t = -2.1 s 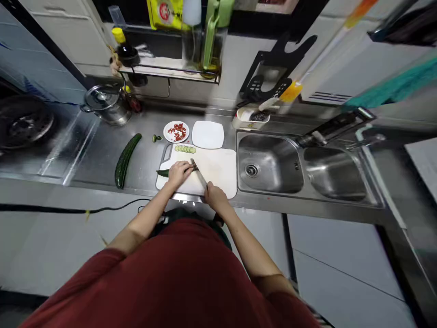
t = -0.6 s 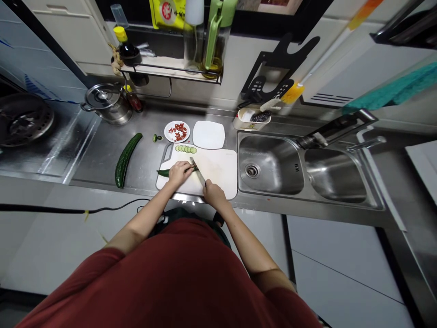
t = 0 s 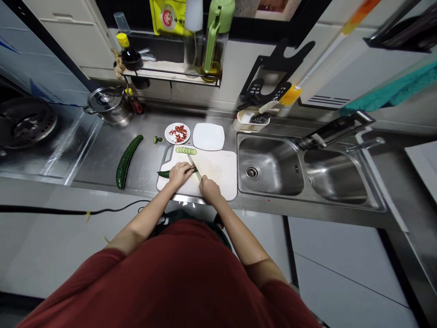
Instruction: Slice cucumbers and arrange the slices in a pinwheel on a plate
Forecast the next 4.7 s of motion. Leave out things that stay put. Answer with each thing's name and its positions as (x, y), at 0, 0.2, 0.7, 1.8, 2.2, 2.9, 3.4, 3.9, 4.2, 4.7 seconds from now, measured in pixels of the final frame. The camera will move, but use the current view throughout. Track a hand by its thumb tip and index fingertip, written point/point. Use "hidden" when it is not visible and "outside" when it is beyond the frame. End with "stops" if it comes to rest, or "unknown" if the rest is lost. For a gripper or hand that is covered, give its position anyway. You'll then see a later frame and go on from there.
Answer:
kitchen knife: (197, 172) (199, 177) (196, 170) (197, 173) (198, 174) (196, 171) (199, 178) (196, 170) (198, 175) (201, 181)
right hand: (203, 183)/(203, 182) (206, 188)/(205, 187) (202, 182)/(201, 181) (203, 186)/(203, 186) (204, 187)/(204, 186) (202, 183)/(202, 183) (206, 192)/(206, 191) (202, 182)/(201, 181) (204, 187)/(204, 186) (208, 195)/(208, 194)

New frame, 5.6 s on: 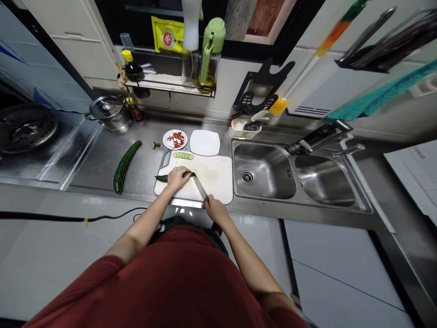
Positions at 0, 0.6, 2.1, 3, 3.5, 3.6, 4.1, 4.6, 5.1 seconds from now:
kitchen knife: (200, 187) (205, 181) (213, 182) (213, 181) (213, 180) (214, 181) (211, 179) (204, 181) (204, 181)
cucumber slice: hidden (201, 172) (188, 162) (192, 156) stops
left hand: (190, 174)/(190, 172) (185, 168)/(186, 164) (190, 163)/(189, 160) (191, 155)/(192, 157) (192, 156)/(192, 157) (191, 156)/(192, 156) (191, 173)/(191, 172) (184, 172)/(184, 171) (185, 171)/(185, 170)
right hand: (207, 202)/(208, 201) (212, 197)/(213, 189) (218, 198)/(219, 192) (219, 198)/(219, 192) (218, 197)/(218, 192) (219, 197)/(219, 192) (216, 195)/(216, 190) (208, 195)/(209, 194) (208, 196)/(209, 195)

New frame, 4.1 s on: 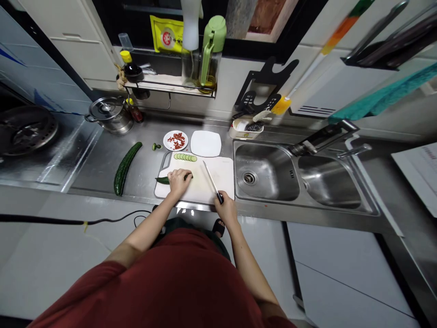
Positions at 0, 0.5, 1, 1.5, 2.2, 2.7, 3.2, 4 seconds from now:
kitchen knife: (212, 180) (205, 183) (204, 183) (204, 183) (199, 184) stops
right hand: (217, 198)/(217, 193) (209, 197)/(210, 197) (208, 198)/(210, 197) (208, 195)/(210, 196) (203, 195)/(206, 196) (204, 198)/(206, 198) stops

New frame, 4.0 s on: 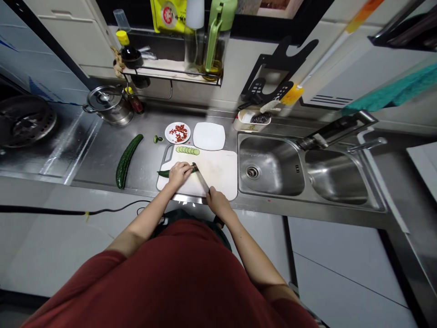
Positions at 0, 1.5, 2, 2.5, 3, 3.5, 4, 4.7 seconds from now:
right hand: (208, 194)/(209, 194) (205, 190)/(206, 189) (205, 190)/(206, 190) (203, 187)/(204, 186) (205, 189)/(206, 189) (204, 187)/(205, 187) (203, 188)/(204, 188) (205, 191)/(206, 190)

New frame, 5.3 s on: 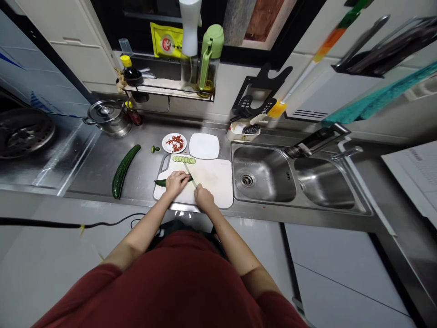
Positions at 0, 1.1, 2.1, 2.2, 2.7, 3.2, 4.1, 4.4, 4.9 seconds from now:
kitchen knife: (192, 178) (193, 180) (194, 181) (194, 181) (197, 180) (202, 179) (206, 183) (212, 181) (212, 181)
cucumber slice: hidden hidden hidden hidden (192, 174) (194, 169) (196, 171) (189, 163) (194, 160)
left hand: (188, 178)/(190, 177) (188, 178)/(190, 176) (188, 177)/(189, 175) (187, 176)/(188, 174) (184, 169)/(184, 165) (187, 168)/(184, 161) (195, 171)/(196, 171) (190, 163)/(190, 161) (193, 161)/(194, 158)
right hand: (196, 190)/(197, 190) (199, 193)/(200, 193) (199, 193)/(200, 193) (199, 193)/(200, 193) (203, 193)/(205, 191) (210, 192)/(211, 182) (216, 197)/(217, 187) (218, 194)/(220, 190) (218, 193)/(220, 191)

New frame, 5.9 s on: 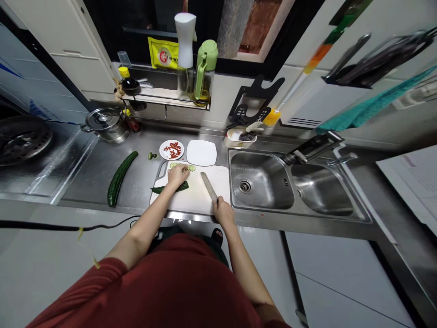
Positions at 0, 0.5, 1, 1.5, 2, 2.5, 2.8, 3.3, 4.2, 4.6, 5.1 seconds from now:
kitchen knife: (210, 188) (209, 188) (208, 188) (207, 187) (208, 187) (208, 188) (208, 187) (208, 187) (204, 190) (198, 193) (196, 192)
partly sliced cucumber: (170, 189) (170, 188) (159, 178) (146, 173) (147, 176) stops
cucumber slice: (193, 169) (193, 169) (193, 169) (193, 169) (193, 169) (193, 169) (193, 169) (192, 168) (182, 180) stops
left hand: (188, 171)/(188, 169) (179, 193)/(179, 182) (170, 174)/(164, 168) (155, 168)/(147, 167) (157, 170)/(149, 168) (170, 168)/(168, 164) (190, 171)/(189, 167) (191, 170)/(191, 167) (180, 181)/(180, 178) (177, 179)/(177, 176) (177, 178)/(176, 176)
right hand: (215, 201)/(217, 202) (214, 201)/(217, 202) (214, 201)/(217, 202) (213, 201)/(216, 202) (213, 201)/(216, 202) (213, 200)/(217, 202) (214, 201)/(217, 202) (214, 201)/(217, 202) (213, 202)/(215, 202) (208, 205)/(211, 205) (205, 204)/(208, 204)

